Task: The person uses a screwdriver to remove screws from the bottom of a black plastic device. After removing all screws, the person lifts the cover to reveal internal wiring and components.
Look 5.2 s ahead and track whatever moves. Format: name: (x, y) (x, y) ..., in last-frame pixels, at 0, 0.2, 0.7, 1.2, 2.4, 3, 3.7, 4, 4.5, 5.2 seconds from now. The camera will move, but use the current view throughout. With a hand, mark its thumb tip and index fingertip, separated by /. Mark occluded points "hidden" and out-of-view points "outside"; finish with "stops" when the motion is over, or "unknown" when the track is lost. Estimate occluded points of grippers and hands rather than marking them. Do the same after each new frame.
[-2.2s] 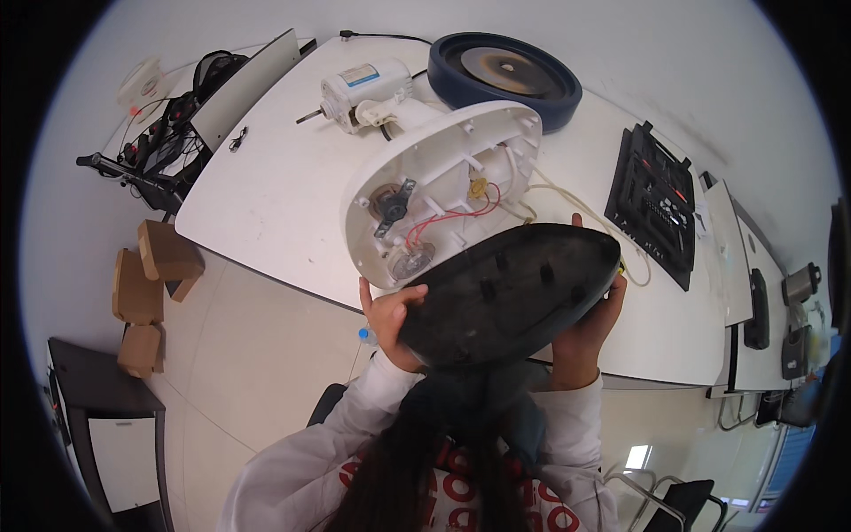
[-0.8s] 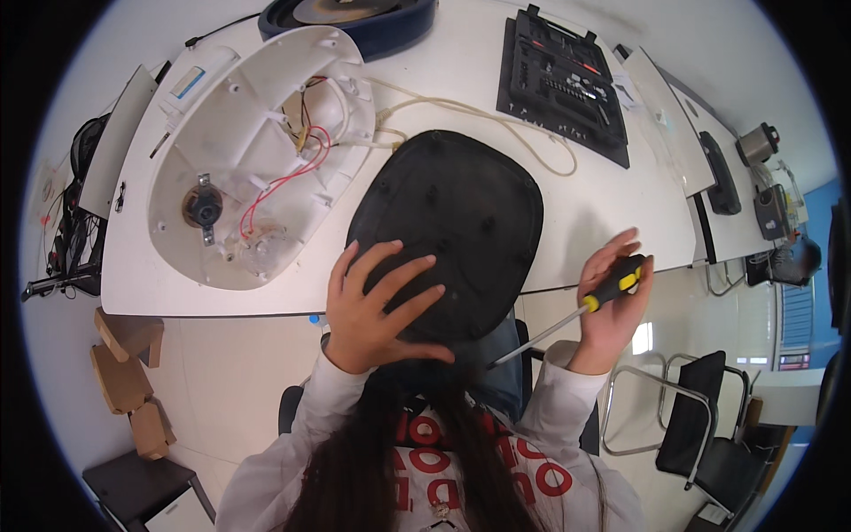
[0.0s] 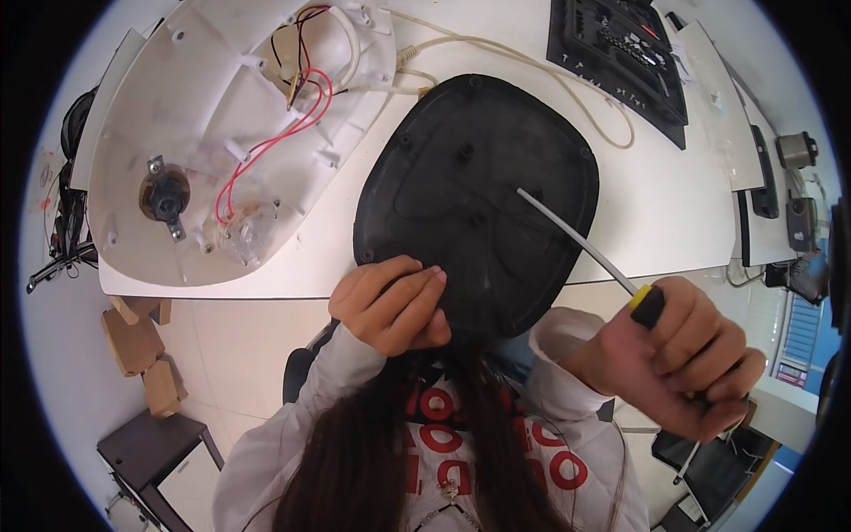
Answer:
black plastic base cover: (476, 206) (473, 198) (470, 192) (472, 192) (473, 193) (470, 193) (497, 183) (505, 186) (496, 184) (466, 202)
black and yellow screwdriver: (641, 299) (601, 273) (567, 286) (558, 286) (548, 272) (545, 285) (562, 251) (566, 261) (555, 256) (608, 344)
left hand: (438, 300)/(436, 269) (436, 306)/(434, 273) (434, 312)/(433, 277) (434, 312)/(435, 279) (435, 314)/(435, 280) (436, 311)/(437, 280) (431, 322)/(419, 279) (420, 304)/(425, 270) (412, 318)/(416, 281) (437, 301)/(438, 274)
right hand: (735, 417)/(710, 386) (679, 422)/(673, 370) (580, 442)/(603, 400) (544, 443)/(577, 401) (521, 422)/(562, 403) (532, 442)/(569, 414) (533, 378)/(547, 380) (518, 415)/(513, 385) (513, 417)/(508, 380) (684, 470)/(665, 439)

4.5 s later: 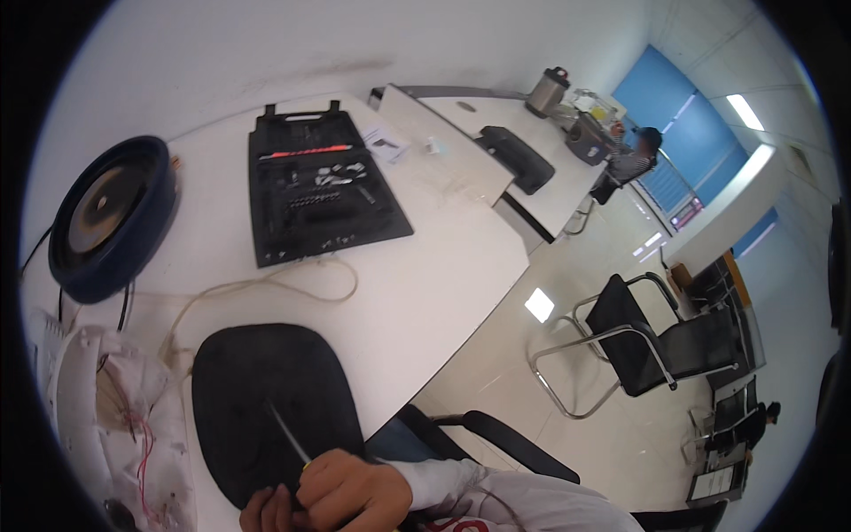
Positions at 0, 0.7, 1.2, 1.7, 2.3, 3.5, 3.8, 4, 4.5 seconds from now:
black and yellow screwdriver: (311, 465) (399, 482) (335, 486) (278, 473) (234, 445) (298, 528) (411, 435) (459, 466) (489, 468)
wire bundle with yellow switch: (131, 424) (131, 424) (131, 424) (131, 424) (131, 424) (131, 424) (131, 424) (131, 424) (163, 434)
left hand: (300, 520)/(284, 496) (304, 501)/(293, 484) (303, 499)/(292, 483) (305, 492)/(293, 482) (291, 487)/(290, 481) (291, 490)/(291, 485) (240, 508)/(222, 504) (197, 473)/(152, 454) (208, 462)/(166, 440)
right hand: outside (513, 530)/(487, 515) outside/(411, 500) (299, 505)/(291, 343) (215, 428)/(161, 320) (348, 520)/(272, 512) (575, 417)/(550, 280) (568, 396)/(529, 309) (559, 412)/(527, 360)

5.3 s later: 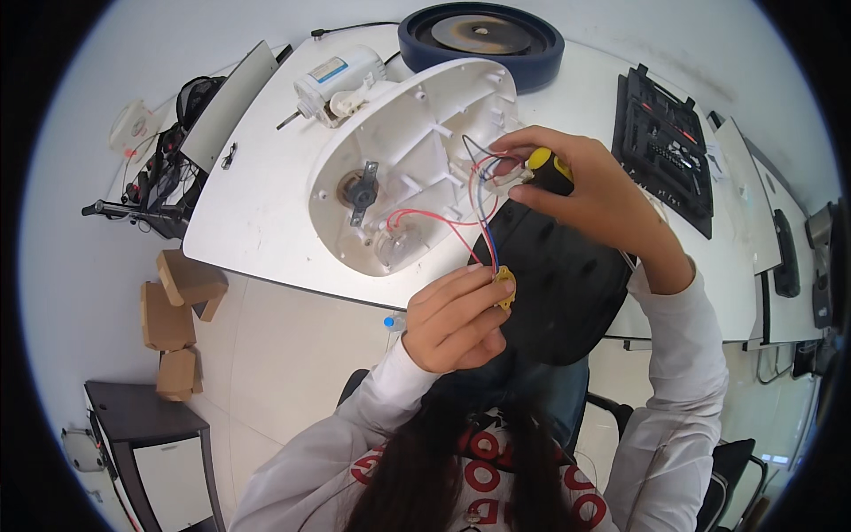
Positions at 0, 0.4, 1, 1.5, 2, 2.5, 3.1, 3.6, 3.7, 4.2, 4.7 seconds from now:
black and yellow screwdriver: (556, 177) (572, 244) (665, 288) (689, 287) (640, 281) (573, 284) (581, 268) (582, 275) stops
wire bundle with yellow switch: (489, 253) (481, 247) (499, 235) (498, 224) (509, 214) (496, 208) (505, 236) (520, 244) (518, 242) stops
left hand: (481, 315)/(497, 306) (446, 248)/(448, 220) (487, 217)/(490, 204) (475, 223)/(477, 205) (471, 230)/(489, 213) (478, 241)/(464, 214) (499, 265)/(464, 201) (506, 280)/(505, 228) (506, 278)/(501, 228) (499, 268)/(480, 234) (494, 264)/(493, 244)
right hand: (525, 193)/(509, 147) (543, 270)/(521, 225) (591, 319)/(602, 302) (741, 348)/(748, 335) (638, 331)/(668, 320) (545, 354)/(556, 325) (561, 326)/(571, 285) (529, 276)/(534, 250) (531, 271)/(536, 251) (552, 259)/(556, 246) (543, 259)/(546, 243)

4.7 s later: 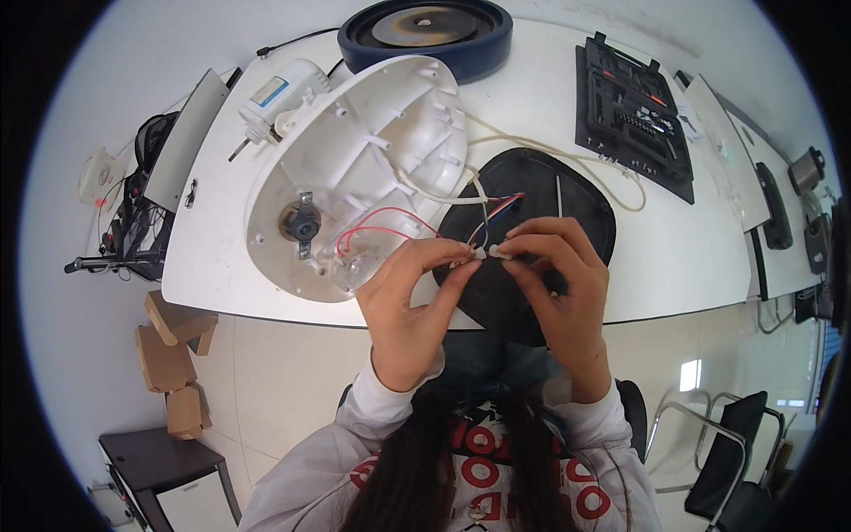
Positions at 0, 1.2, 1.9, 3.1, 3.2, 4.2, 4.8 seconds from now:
wire bundle with yellow switch: (481, 239) (470, 179) (441, 188) (432, 172) (432, 171) (397, 147) (384, 148)
left hand: (464, 270)/(458, 250) (359, 260)/(343, 242) (423, 222)/(396, 170) (423, 184)/(395, 154) (424, 184)/(397, 156) (293, 184)/(271, 150) (272, 191)/(252, 162)
right hand: (514, 259)/(515, 242) (510, 140)/(501, 116) (498, 130)/(481, 115) (482, 192)/(473, 175) (476, 192)/(469, 174) (397, 131)/(401, 131) (399, 151)/(390, 139)

